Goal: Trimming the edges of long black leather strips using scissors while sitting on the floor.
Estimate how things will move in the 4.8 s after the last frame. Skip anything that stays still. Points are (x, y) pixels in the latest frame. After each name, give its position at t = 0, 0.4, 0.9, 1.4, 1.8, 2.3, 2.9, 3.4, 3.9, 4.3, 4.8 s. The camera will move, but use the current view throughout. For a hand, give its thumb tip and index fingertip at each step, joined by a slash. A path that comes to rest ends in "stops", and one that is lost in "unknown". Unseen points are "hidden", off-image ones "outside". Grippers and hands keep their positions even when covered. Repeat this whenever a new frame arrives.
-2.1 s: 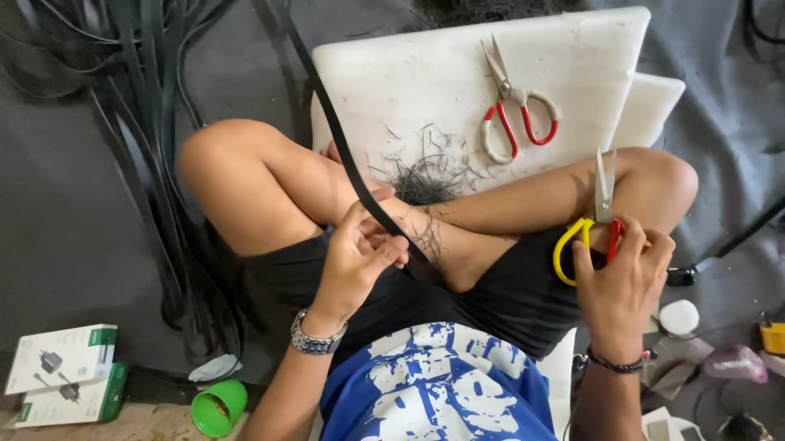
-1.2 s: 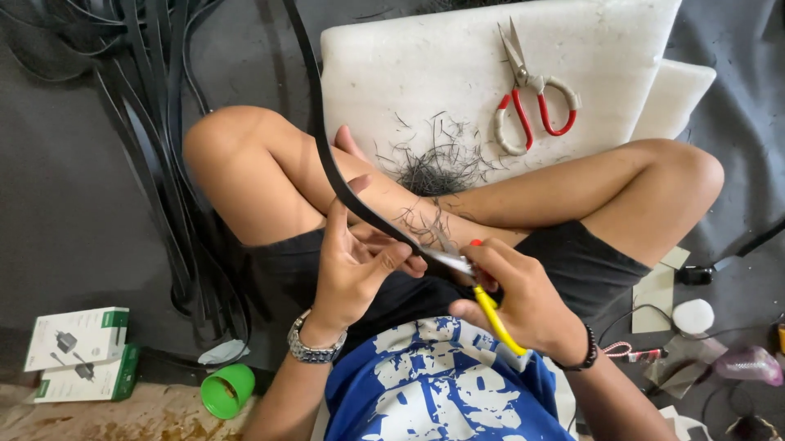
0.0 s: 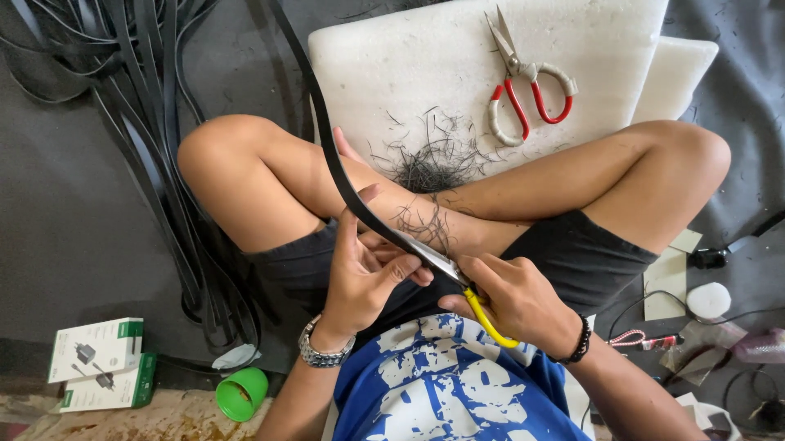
long black leather strip: (350, 196) (357, 197) (363, 193) (370, 196) (383, 194) (352, 192) (338, 195) (347, 197) (357, 198) (359, 198) (372, 199)
yellow and red handled scissors: (464, 282) (464, 283) (466, 285) (472, 290) (483, 272) (479, 296) (474, 301) (465, 296) (462, 292) stops
left hand: (413, 259)/(373, 186) (421, 263)/(383, 192) (426, 267)/(387, 194) (436, 272)/(403, 201) (436, 267)/(415, 212) (382, 227)/(348, 176) (374, 232)/(339, 184) (390, 242)/(355, 198) (398, 246)/(367, 200) (399, 247)/(368, 201) (413, 257)/(388, 213)
right hand: (445, 304)/(451, 273) (443, 305)/(448, 272) (447, 308)/(452, 274) (452, 307)/(457, 286) (457, 281)/(455, 275) (463, 300)/(466, 296) (459, 312)/(449, 301) (446, 305)/(437, 284) (446, 302)/(443, 278) (454, 300)/(447, 279) (453, 291)/(446, 274)

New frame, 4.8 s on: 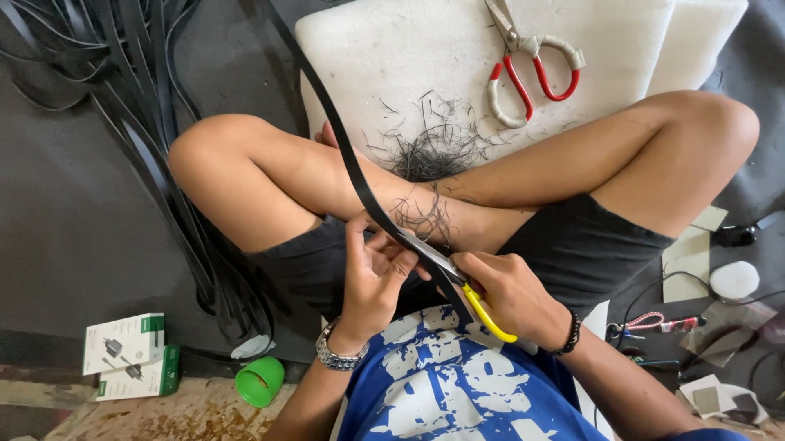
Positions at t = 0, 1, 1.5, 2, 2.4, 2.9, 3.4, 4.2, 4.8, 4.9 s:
left hand: (410, 252)/(383, 208) (396, 233)/(384, 211) (399, 238)/(385, 214) (407, 244)/(391, 213) (419, 250)/(403, 217) (400, 230)/(388, 207) (397, 235)/(382, 212) (407, 242)/(394, 214) (416, 244)/(397, 207) (416, 245)/(396, 205)

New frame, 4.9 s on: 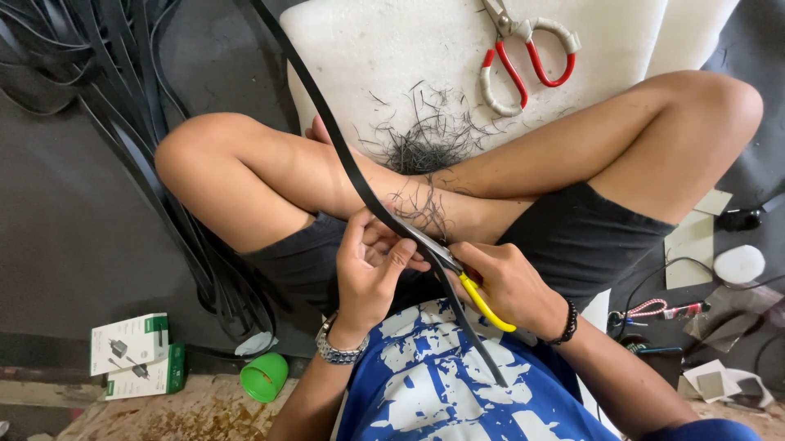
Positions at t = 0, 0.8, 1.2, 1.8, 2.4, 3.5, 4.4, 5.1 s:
long black leather strip: (368, 195) (361, 195) (363, 192) (353, 192) (352, 193) (354, 194) (376, 193) (350, 194)
yellow and red handled scissors: (460, 271) (476, 261) (491, 278) (465, 275) (461, 273) (458, 270) (493, 264) (466, 275)
left hand: (409, 241)/(388, 201) (403, 239)/(371, 193) (374, 212)/(358, 179) (387, 225)/(353, 184) (388, 228)/(354, 188) (397, 236)/(363, 193) (396, 225)/(381, 189) (393, 230)/(369, 200)
right hand: (448, 274)/(445, 262) (454, 265)/(452, 266) (469, 281)/(467, 287) (455, 281)/(451, 265) (448, 275)/(447, 258) (450, 272)/(451, 267) (469, 272)/(467, 279) (454, 277)/(453, 259)

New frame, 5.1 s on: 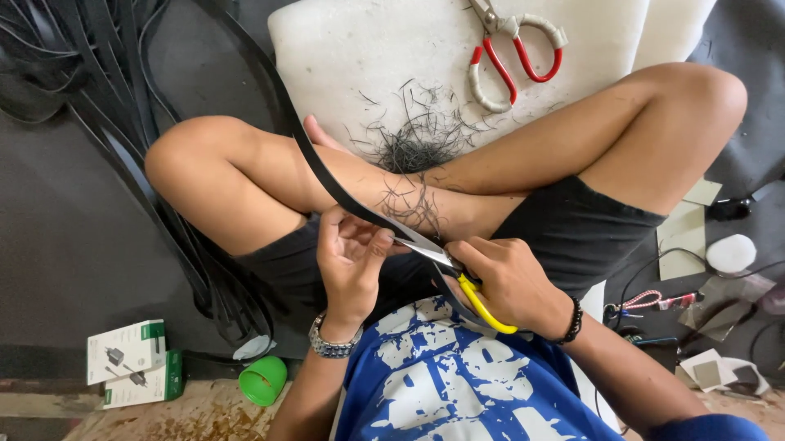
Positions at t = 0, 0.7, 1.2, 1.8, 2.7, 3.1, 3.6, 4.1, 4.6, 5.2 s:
long black leather strip: (341, 196) (343, 197) (355, 195) (358, 197) (377, 196) (342, 199) (347, 199) (350, 199) (354, 199) (365, 199)
yellow and red handled scissors: (459, 273) (458, 274) (456, 269) (456, 268) (476, 269) (483, 265) (455, 271) (454, 270) (455, 269) (460, 267)
left hand: (384, 231)/(360, 202) (383, 234)/(357, 201) (395, 238)/(368, 198) (401, 243)/(374, 201) (414, 237)/(379, 187) (376, 225)/(349, 183) (393, 233)/(364, 198) (398, 235)/(369, 196) (402, 241)/(375, 199) (404, 239)/(378, 201)
right hand: (447, 276)/(446, 258) (444, 279)/(440, 258) (448, 275)/(445, 261) (445, 272)/(444, 261) (454, 277)/(451, 277) (471, 271)/(471, 265) (448, 272)/(440, 264) (445, 271)/(441, 261) (446, 272)/(444, 259) (437, 272)/(438, 274)

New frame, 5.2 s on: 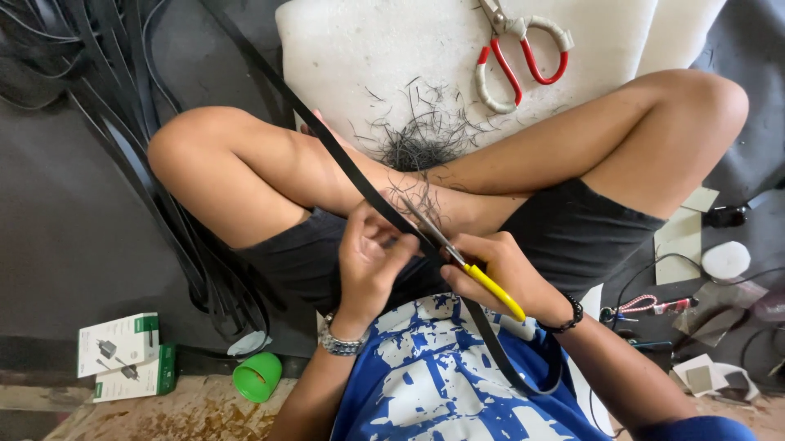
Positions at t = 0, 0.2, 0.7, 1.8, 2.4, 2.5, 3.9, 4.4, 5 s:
long black leather strip: (372, 195) (351, 195) (347, 195) (359, 197) (352, 195) (355, 194) (334, 199) stops
yellow and red handled scissors: (466, 266) (473, 267) (454, 266) (454, 265) (479, 269) (491, 286) (489, 248) (450, 268) (446, 269)
left hand: (410, 237)/(385, 197) (373, 218)/(347, 177) (388, 228)/(352, 183) (402, 238)/(371, 194) (367, 209)/(328, 168) (360, 200)/(315, 158) (359, 219)/(333, 178) (381, 226)/(347, 192) (379, 226)/(345, 193)
right hand: (444, 270)/(444, 272) (449, 278)/(453, 288) (444, 271)/(439, 252) (443, 270)/(442, 253) (462, 280)/(460, 296) (467, 307)/(474, 308) (464, 257)/(468, 259) (438, 272)/(437, 254) (434, 275)/(435, 255)

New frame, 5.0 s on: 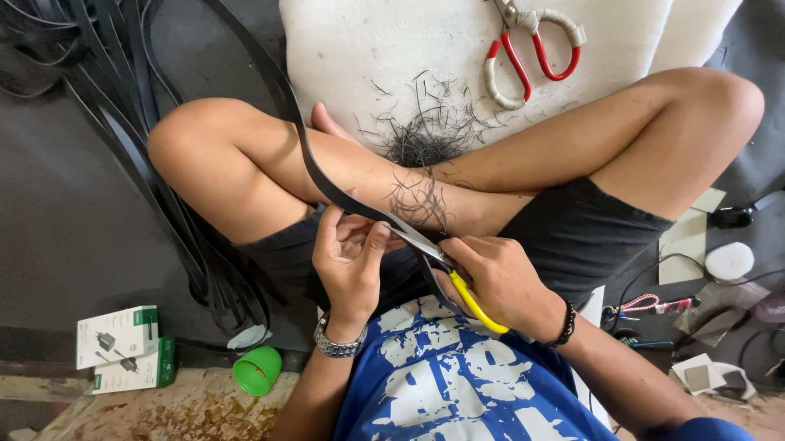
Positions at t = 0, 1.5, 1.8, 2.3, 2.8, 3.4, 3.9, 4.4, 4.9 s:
long black leather strip: (339, 197) (357, 195) (358, 197) (362, 198) (350, 198) (351, 198) (351, 198) (355, 199) (360, 200)
yellow and red handled scissors: (450, 269) (459, 269) (461, 266) (461, 279) (453, 271) (454, 269) (456, 268) (459, 269) (469, 261)
left hand: (382, 225)/(348, 191) (399, 237)/(372, 193) (400, 239)/(375, 194) (378, 223)/(365, 189) (388, 233)/(368, 201) (394, 234)/(372, 201) (393, 233)/(370, 198) (398, 239)/(377, 199) (406, 243)/(386, 205)
right hand: (438, 275)/(439, 255) (444, 274)/(446, 257) (444, 268)/(448, 259) (440, 283)/(438, 280) (438, 271)/(438, 251) (444, 270)/(440, 252) (445, 272)/(444, 255) stops

